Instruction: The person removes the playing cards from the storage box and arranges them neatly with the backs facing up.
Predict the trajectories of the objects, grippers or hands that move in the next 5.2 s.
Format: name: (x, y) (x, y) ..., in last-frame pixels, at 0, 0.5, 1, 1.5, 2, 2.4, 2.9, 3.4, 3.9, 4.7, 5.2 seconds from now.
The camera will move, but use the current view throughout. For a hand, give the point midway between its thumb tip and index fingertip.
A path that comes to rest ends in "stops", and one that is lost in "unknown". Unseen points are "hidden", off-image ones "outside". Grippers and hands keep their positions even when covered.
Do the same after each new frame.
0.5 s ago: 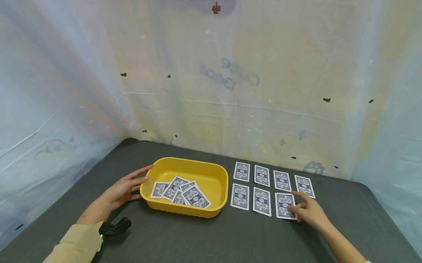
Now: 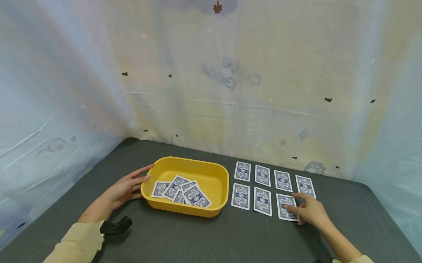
blue-backed playing card: (197, 197) (197, 197) (197, 197) (197, 197) (197, 197) (195, 197) (197, 197) (201, 197) (203, 190) (219, 184) (232, 189)
right hand: (287, 202) (288, 203) (268, 188) (228, 172) (198, 182) (191, 196) (195, 198) (195, 195) (199, 183) (219, 178) (231, 182)

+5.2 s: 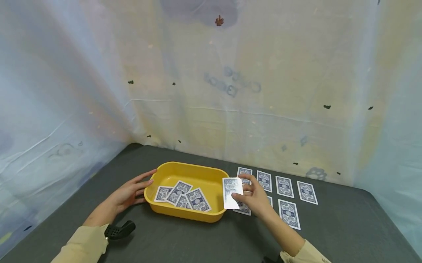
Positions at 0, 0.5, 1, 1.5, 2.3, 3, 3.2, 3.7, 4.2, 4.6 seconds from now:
blue-backed playing card: (233, 193) (252, 197) (273, 202) (294, 207) (310, 214) (314, 220) stops
right hand: (232, 187) (252, 190) (273, 195) (295, 200) (312, 207) (314, 214) unknown

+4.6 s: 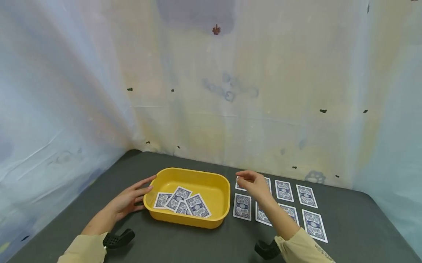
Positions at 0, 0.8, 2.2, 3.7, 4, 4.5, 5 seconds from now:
blue-backed playing card: (198, 207) (198, 207) (198, 204) (230, 203) (236, 209) (240, 230) (238, 237)
right hand: (236, 177) (192, 196) (194, 202) (233, 197) (242, 203) (244, 221) (241, 231)

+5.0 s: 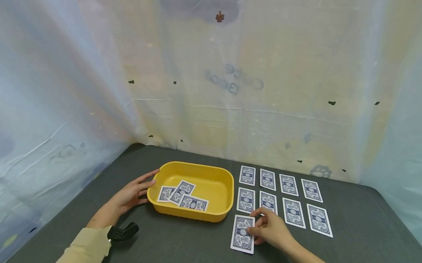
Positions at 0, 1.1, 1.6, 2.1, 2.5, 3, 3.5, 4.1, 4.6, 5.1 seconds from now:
blue-backed playing card: (194, 204) (194, 204) (194, 204) (193, 204) (192, 204) (195, 204) (196, 196) (207, 190) (223, 192) (236, 198)
right hand: (245, 226) (225, 191) (195, 192) (190, 204) (191, 206) (188, 201) (194, 185) (209, 182) (226, 186) (239, 191)

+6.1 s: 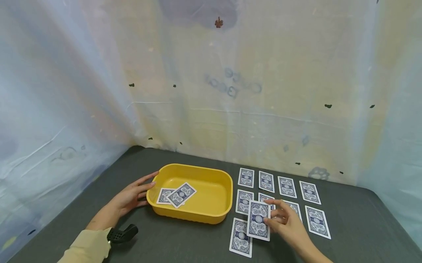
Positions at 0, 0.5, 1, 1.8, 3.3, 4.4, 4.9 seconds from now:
blue-backed playing card: (259, 220) (265, 230) (266, 236) (267, 242) (263, 234) stops
right hand: (262, 212) (268, 222) (270, 230) (268, 236) (216, 186) (183, 187) (178, 194)

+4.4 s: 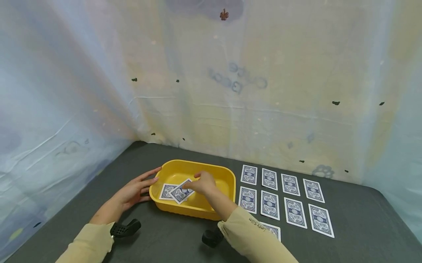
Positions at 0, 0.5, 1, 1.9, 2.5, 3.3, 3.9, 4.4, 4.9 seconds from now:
blue-backed playing card: (183, 191) (183, 190) (179, 193) (190, 194) (193, 191) (204, 188) (217, 187) (227, 190) (237, 197)
right hand: (185, 184) (180, 191) (181, 196) (189, 190) (193, 186) (206, 181) (220, 179) (230, 183) (239, 190)

